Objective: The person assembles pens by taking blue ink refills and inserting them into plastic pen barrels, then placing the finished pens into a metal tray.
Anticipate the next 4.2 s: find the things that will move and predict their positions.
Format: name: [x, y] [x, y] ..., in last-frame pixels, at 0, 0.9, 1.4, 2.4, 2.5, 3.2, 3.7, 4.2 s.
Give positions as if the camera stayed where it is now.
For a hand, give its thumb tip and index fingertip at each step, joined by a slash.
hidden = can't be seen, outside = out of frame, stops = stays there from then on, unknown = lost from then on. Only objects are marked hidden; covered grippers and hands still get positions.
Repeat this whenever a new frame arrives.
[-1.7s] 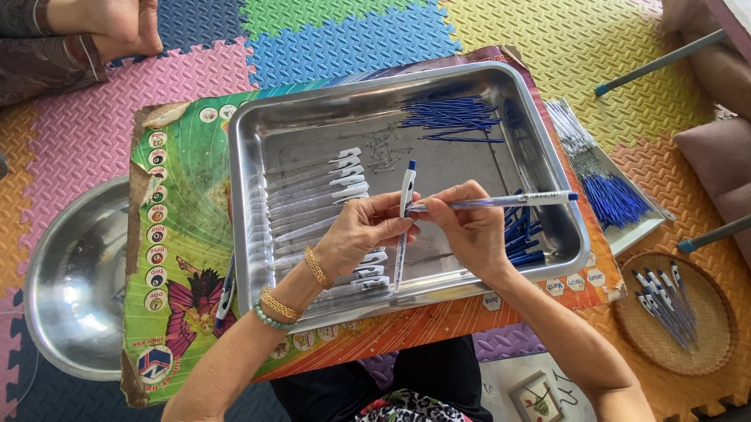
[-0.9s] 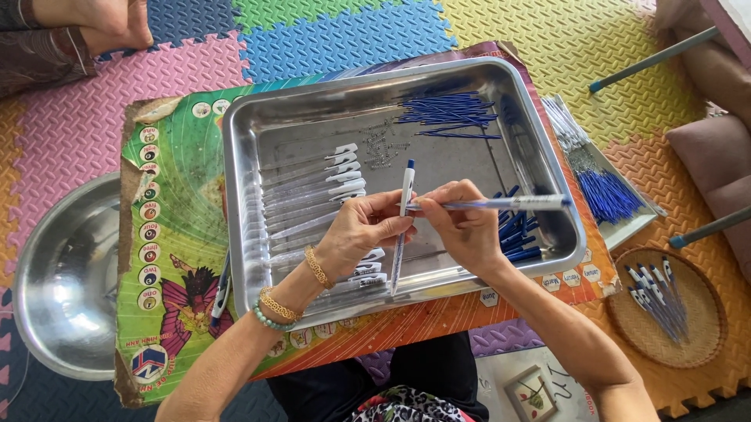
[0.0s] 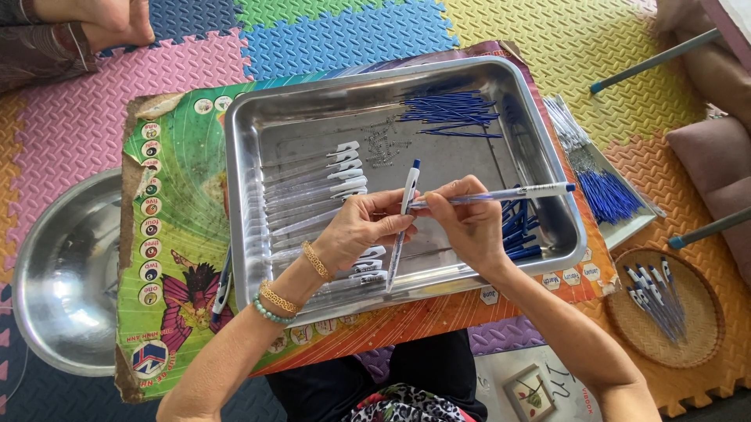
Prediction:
assembled white and blue click pen: [493, 196] [482, 143] [576, 135] [505, 132] [521, 113] [407, 188] [436, 199] [450, 198]
clear pen barrel with white clip: [401, 227] [399, 249] [369, 250] [388, 182] [379, 165] [318, 133] [311, 115] [307, 124]
blue pen plunger: [415, 165] [443, 191] [513, 176] [461, 212] [461, 212] [461, 212] hidden hidden
thin blue ink refill: hidden hidden [453, 219] [444, 177] [453, 156] hidden hidden hidden
left hand: [412, 220]/[417, 194] [413, 251]/[429, 203] [387, 248]/[411, 199] [402, 190]/[406, 185] [391, 176]/[391, 170] [329, 136]/[339, 124] [313, 113]/[328, 108] [298, 116]/[308, 121]
right hand: [422, 200]/[422, 196] [447, 171]/[441, 191] [546, 148]/[532, 157] [481, 164]/[475, 165] [494, 145]/[487, 149] [428, 183]/[413, 177] [452, 189]/[440, 190] [466, 193]/[455, 189]

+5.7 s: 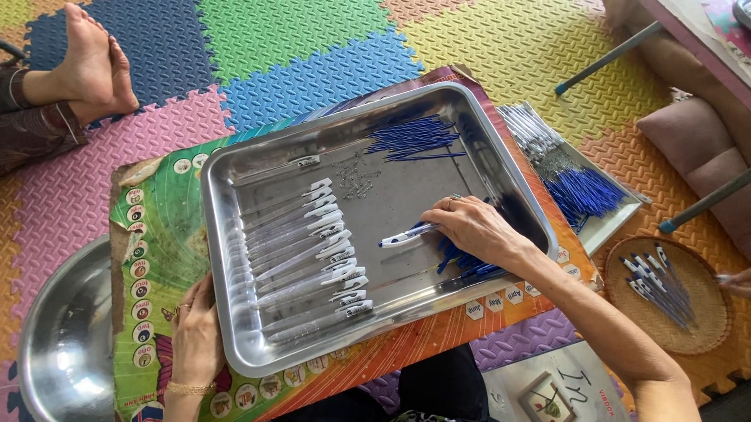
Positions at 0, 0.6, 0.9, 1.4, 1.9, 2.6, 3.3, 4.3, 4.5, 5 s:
assembled white and blue click pen: [422, 232] [422, 230] [421, 231] [420, 232] [419, 226] [399, 211] [437, 175] [441, 219] [435, 236] [451, 230]
clear pen barrel with white clip: hidden hidden hidden hidden [192, 327] [306, 256] [350, 261] [358, 253] stops
clear pen barrel with white clip: hidden hidden hidden [200, 242] [189, 256] stops
blue pen plunger: hidden hidden hidden hidden hidden [377, 245] [359, 200] [352, 197] [354, 196] [367, 199]
left hand: [225, 328]/[227, 282] [236, 324]/[231, 279] [191, 306]/[230, 267] [219, 289]/[214, 263] [199, 323]/[187, 303] [306, 257]/[283, 256] [364, 260]/[372, 235] [373, 248]/[372, 215] [373, 248]/[372, 219] [373, 257]/[376, 221]
right hand: [436, 222]/[423, 218] [434, 222]/[421, 219] [433, 222]/[420, 219] [433, 223]/[420, 219] [431, 223]/[419, 215] [370, 255]/[350, 234] [410, 194]/[383, 196] [372, 233]/[373, 229] [371, 237]/[372, 234] [406, 208]/[397, 216]

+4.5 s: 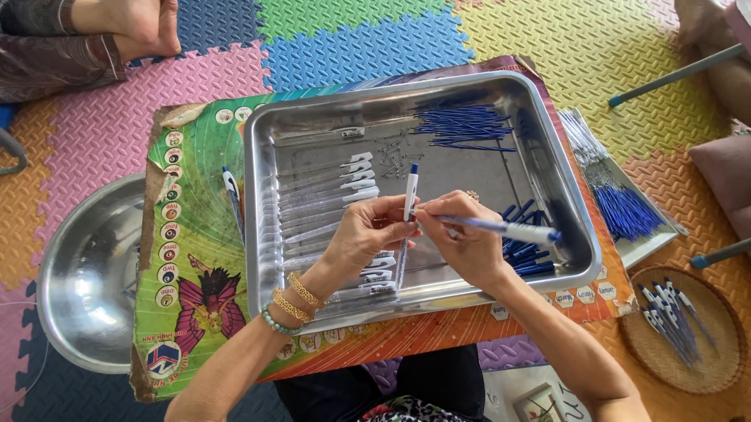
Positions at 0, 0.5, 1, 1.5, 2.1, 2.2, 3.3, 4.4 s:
assembled white and blue click pen: [487, 225] [511, 221] [504, 167] [586, 153] [518, 168] [535, 146] [530, 100] [480, 138]
clear pen barrel with white clip: [406, 229] [403, 232] [403, 258] [378, 251] [373, 233] [366, 214] [322, 145] [321, 145]
blue pen plunger: [414, 169] [428, 173] [454, 199] [517, 191] [401, 233] stops
thin blue ink refill: hidden hidden hidden [461, 209] [447, 206] [450, 186] [468, 146] hidden
left hand: [418, 227]/[419, 197] [417, 235]/[423, 200] [415, 262]/[434, 215] [392, 252]/[414, 221] [379, 239]/[404, 213] [372, 221]/[396, 198] [330, 150]/[343, 140] [244, 224]/[241, 201]
right hand: [419, 215]/[421, 212] [469, 190]/[454, 198] [470, 169]/[461, 194] [549, 160]/[535, 172] [481, 190]/[468, 191] [494, 170]/[481, 172] [510, 111]/[500, 110] [477, 148]/[471, 130]

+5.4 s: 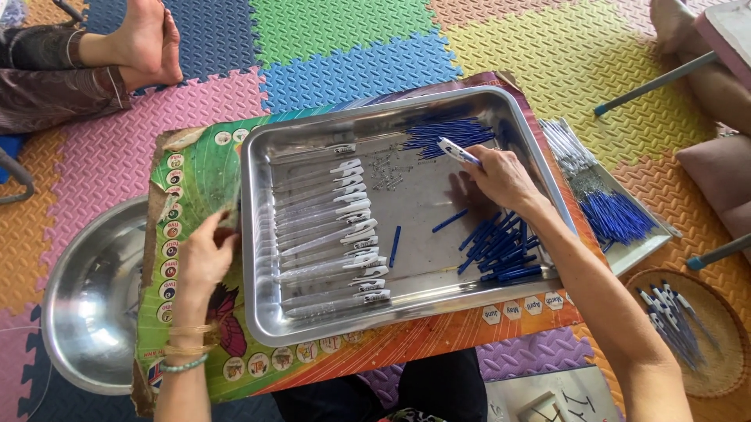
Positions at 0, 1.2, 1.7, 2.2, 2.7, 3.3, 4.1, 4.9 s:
assembled white and blue click pen: [465, 157] [479, 203] [475, 205] [479, 198] [476, 206] [409, 291] [455, 194] [468, 206]
clear pen barrel with white clip: [232, 211] [387, 217] [390, 220] [388, 222] [390, 225] [388, 227] [386, 229] [378, 236]
blue pen plunger: hidden [391, 156] [392, 159] [396, 159] [394, 163] [393, 167] [421, 184] hidden
left hand: [242, 240]/[234, 216] [393, 217]/[399, 188] [393, 219]/[399, 187] [394, 218]/[404, 190] [396, 222]/[405, 194] [394, 222]/[397, 199] [392, 232]/[403, 217] [384, 243]/[397, 229]
right hand: [466, 163]/[461, 156] [408, 199]/[415, 194] [406, 200]/[414, 197] [409, 197]/[411, 193] [409, 201]/[414, 197] [387, 235]/[383, 234] [441, 191]/[426, 181] [478, 221]/[482, 228]

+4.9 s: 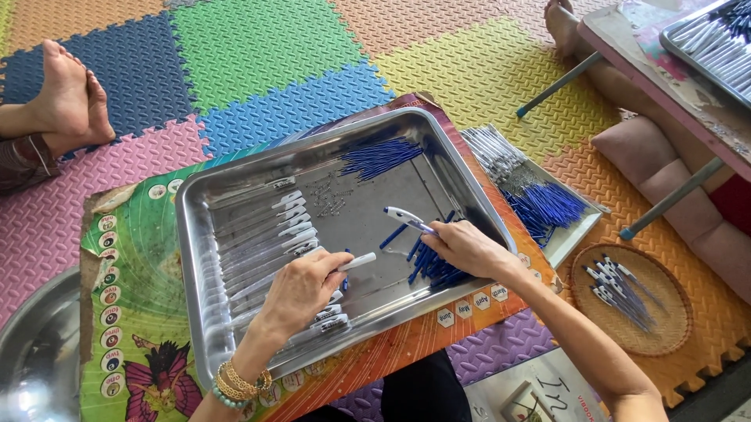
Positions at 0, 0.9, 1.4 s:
assembled white and blue click pen: [417, 224] [435, 170] [399, 169]
clear pen barrel with white clip: [334, 270] [290, 204] [268, 181]
thin blue ink refill: [397, 252] [388, 199] [385, 184]
left hand: [342, 275]/[353, 259] [301, 211]/[315, 211] [285, 184]/[295, 181]
right hand: [428, 237]/[434, 243] [418, 199]/[416, 204] [409, 175]/[406, 169]

